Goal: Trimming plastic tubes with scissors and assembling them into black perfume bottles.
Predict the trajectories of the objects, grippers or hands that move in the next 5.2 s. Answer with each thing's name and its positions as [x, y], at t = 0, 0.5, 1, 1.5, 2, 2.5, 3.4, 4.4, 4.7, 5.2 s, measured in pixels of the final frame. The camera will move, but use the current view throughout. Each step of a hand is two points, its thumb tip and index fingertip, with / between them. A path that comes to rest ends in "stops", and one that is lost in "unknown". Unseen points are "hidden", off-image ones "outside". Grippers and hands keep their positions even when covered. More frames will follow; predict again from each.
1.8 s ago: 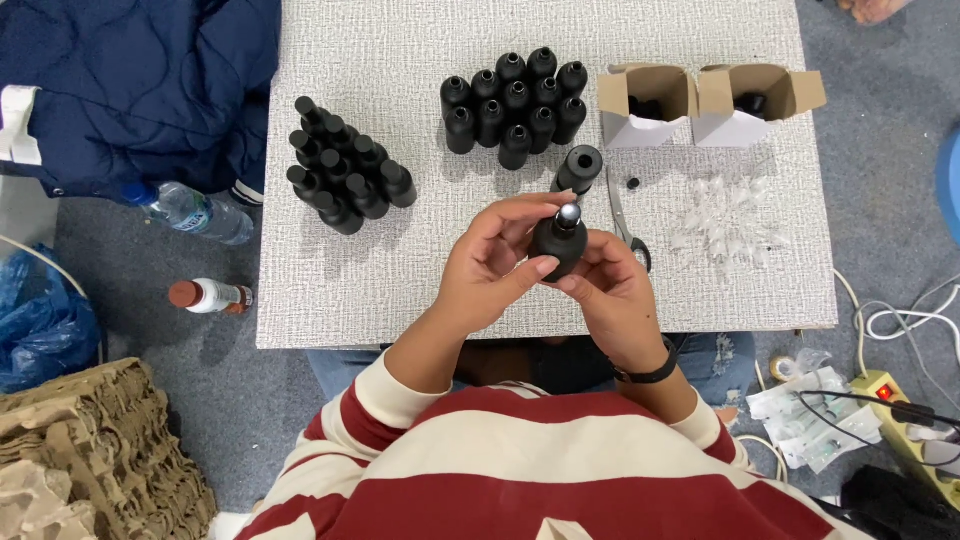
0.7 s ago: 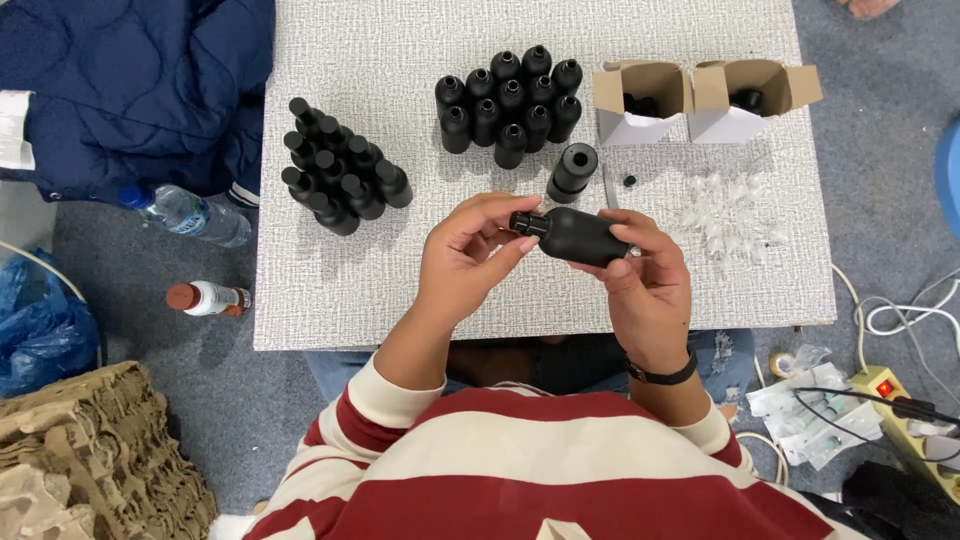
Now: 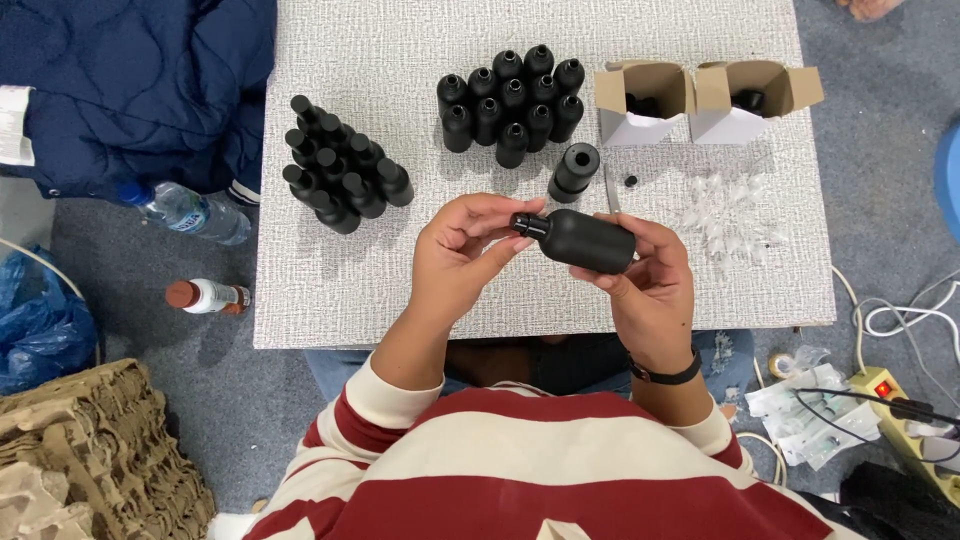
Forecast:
black perfume bottle with spray pump: [579, 240] [578, 243] [572, 246] [571, 244] [564, 243] stops
left hand: [529, 242]/[519, 203] [523, 243]/[517, 208] [520, 243]/[514, 209] [522, 242]/[510, 209] [515, 237]/[503, 201] [512, 238]/[503, 210] [511, 234]/[496, 194] [510, 232]/[500, 189] [510, 232]/[503, 197] [510, 235]/[501, 198]
right hand: [600, 275]/[625, 213] [611, 274]/[629, 211] [586, 287]/[610, 224] [602, 276]/[614, 227] [587, 281]/[594, 220] [602, 279]/[607, 222] [597, 276]/[604, 222] [582, 280]/[594, 218] [601, 265]/[599, 223] [590, 279]/[592, 225]

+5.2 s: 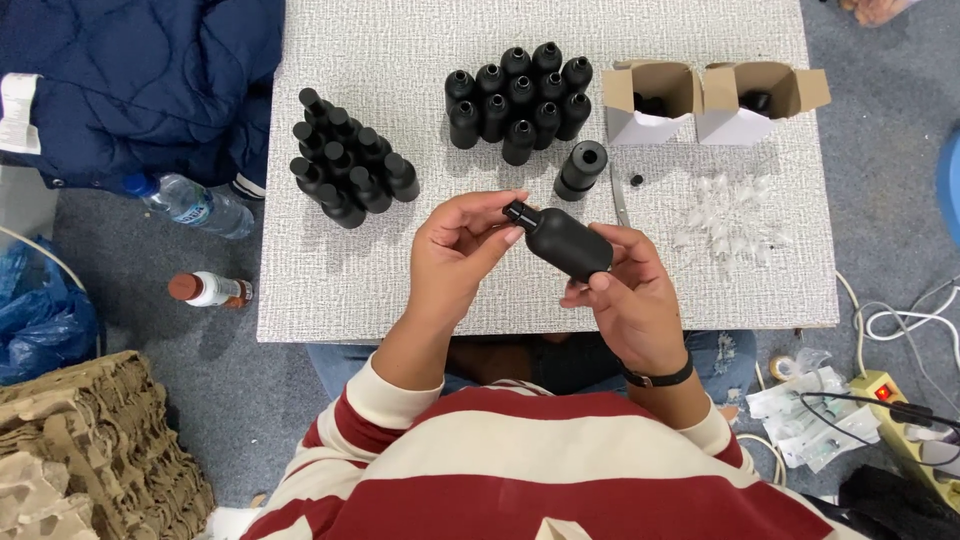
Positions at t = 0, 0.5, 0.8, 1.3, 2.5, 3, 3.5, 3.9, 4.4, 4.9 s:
right hand: [596, 278]/[599, 225] [608, 263]/[602, 215] [591, 275]/[598, 221] [613, 262]/[602, 226] [584, 278]/[587, 224] [601, 264]/[593, 224] [590, 271]/[589, 215] [610, 259]/[604, 217] [591, 268]/[603, 210] [585, 267]/[605, 208]

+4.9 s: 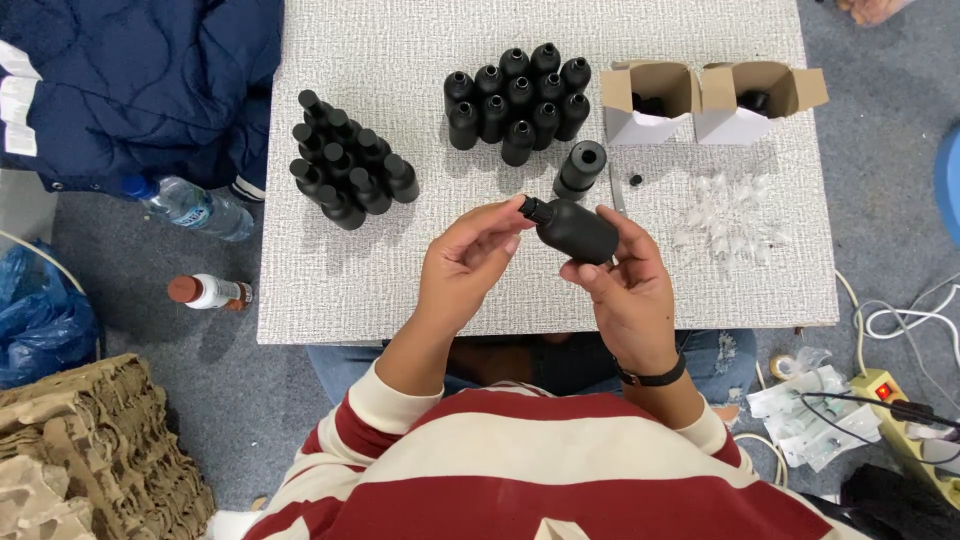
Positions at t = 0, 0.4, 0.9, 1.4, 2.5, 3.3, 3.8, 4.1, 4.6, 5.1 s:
black perfume bottle with spray pump: [573, 231] [575, 232] [570, 239] [566, 238] [562, 275] [554, 319] [546, 310] [543, 291] [530, 244] [520, 237]
left hand: [517, 240]/[521, 198] [515, 241]/[518, 202] [508, 233]/[508, 209] [505, 230]/[500, 211] [509, 252]/[507, 233] [538, 304]/[536, 273] [565, 331]/[550, 274] [550, 294]/[545, 260] [549, 252]/[541, 227] [509, 219]/[503, 203]
right hand: [584, 268]/[604, 209] [593, 258]/[615, 209] [580, 272]/[609, 227] [595, 262]/[607, 236] [572, 316]/[601, 279] [519, 359]/[566, 263] [517, 337]/[561, 266] [515, 330]/[550, 247] [779, 109]/[799, 81] [763, 98]/[752, 78]

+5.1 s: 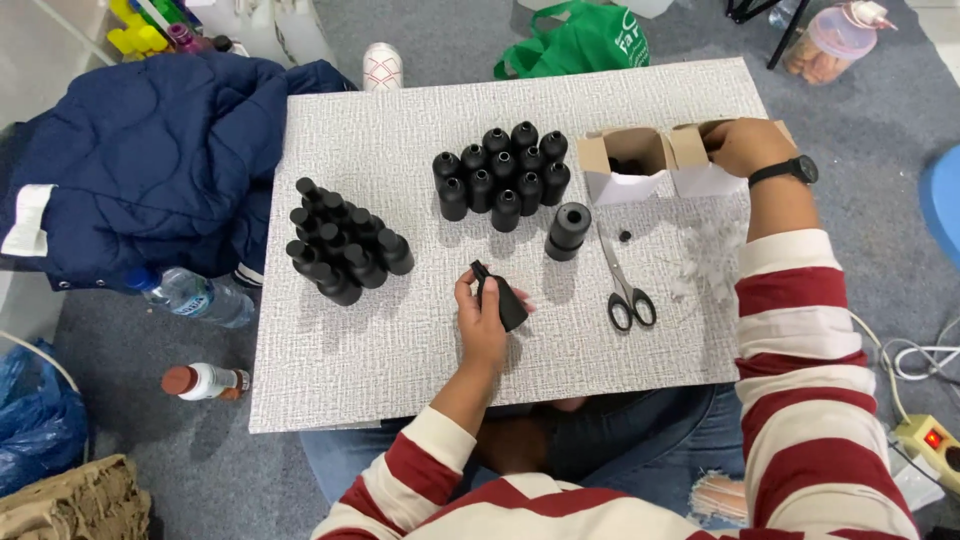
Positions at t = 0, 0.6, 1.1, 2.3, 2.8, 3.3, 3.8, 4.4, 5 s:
black perfume bottle with spray pump: [502, 300] [505, 298] [506, 298] [495, 368] [485, 369] [487, 365] [507, 383] [507, 388] [498, 384]
black bottle cap: hidden hidden [653, 229] [563, 356] [556, 359] [549, 353] [566, 369] [558, 369] [546, 364]
left hand: [489, 282]/[482, 268] [488, 278]/[488, 261] [514, 281]/[486, 265] [508, 372]/[502, 345] [498, 370]/[496, 354] [500, 358]/[494, 347] [487, 348]/[516, 371] [514, 389]/[527, 384] [507, 392]/[517, 391]
right hand: [720, 157]/[707, 141] [727, 157]/[745, 142] [635, 237]/[681, 201] [568, 362]/[570, 337] [559, 364]/[562, 341] [550, 352]/[551, 335] [567, 381]/[570, 351] [573, 327]/[569, 368] [557, 320]/[555, 370]

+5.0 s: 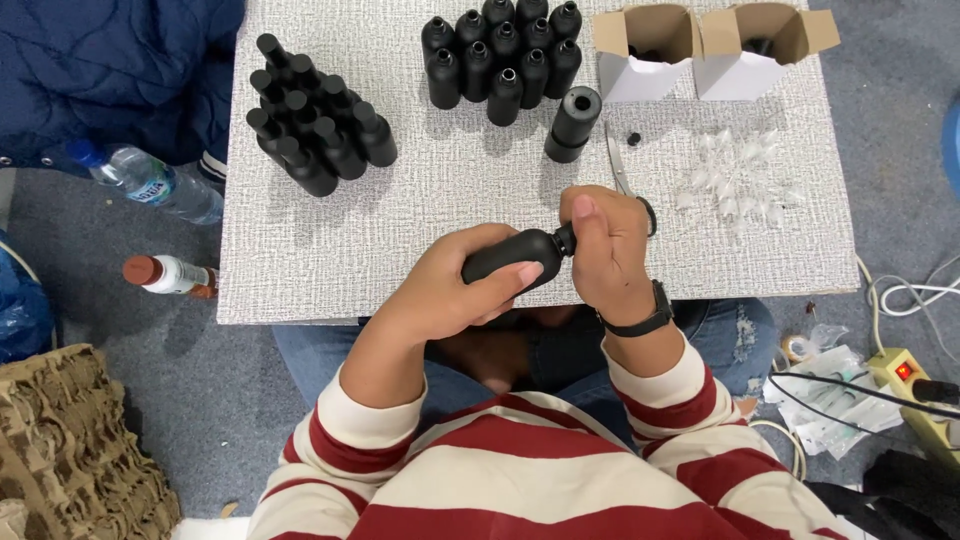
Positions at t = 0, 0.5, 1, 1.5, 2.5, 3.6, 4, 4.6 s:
black perfume bottle with spray pump: [513, 261] [523, 257] [535, 251] [552, 181] [630, 208] [654, 234] [659, 186] [667, 176]
black bottle cap: [569, 239] [569, 234] [574, 230] [595, 130] [625, 162] [634, 181] [599, 175] [597, 186]
left hand: [522, 269]/[532, 270] [540, 272]/[531, 254] [543, 276]/[529, 229] [572, 207]/[549, 156] [631, 142]/[641, 133] [642, 176]/[655, 151] [607, 177]/[630, 139] [599, 199]/[598, 183]
right hand: [588, 186]/[576, 248] [589, 185]/[577, 244] [592, 185]/[578, 244] [675, 124]/[597, 145] [645, 204]/[620, 179] [690, 201]/[617, 184] [643, 220]/[652, 156] [654, 208]/[703, 128]

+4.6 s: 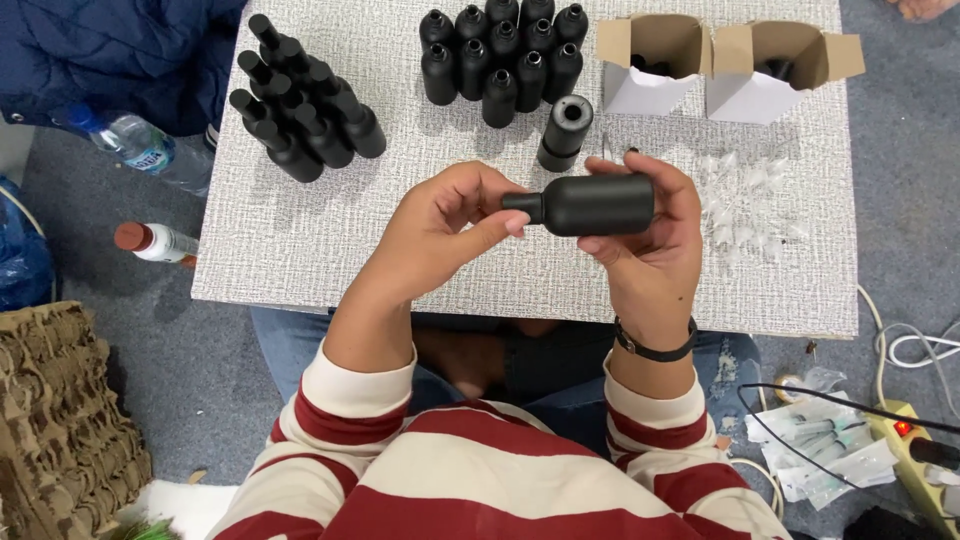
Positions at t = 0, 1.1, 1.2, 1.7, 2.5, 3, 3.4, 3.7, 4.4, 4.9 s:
black perfume bottle with spray pump: [593, 204] [593, 227] [589, 230] [572, 265] [592, 267] [550, 238] [543, 295] [537, 284] [541, 216] [555, 205]
black bottle cap: [521, 207] [529, 219] [524, 219] [508, 257] [521, 259] [505, 185] [546, 225] [550, 218] [481, 177] [488, 192]
left hand: [521, 221]/[523, 204] [517, 222]/[524, 218] [513, 219]/[519, 238] [504, 257]/[511, 274] [527, 265]/[528, 257] [498, 186]/[514, 190] [535, 219]/[551, 219] [534, 211]/[540, 226] [502, 216]/[494, 160] [489, 204]/[494, 166]
right hand: [576, 236]/[635, 156] [573, 244]/[614, 190] [558, 252]/[613, 192] [523, 292]/[566, 234] [544, 287]/[597, 240] [541, 299]/[558, 199] [509, 345]/[557, 192] [496, 321]/[564, 197] [544, 266]/[557, 189] [557, 243]/[598, 171]

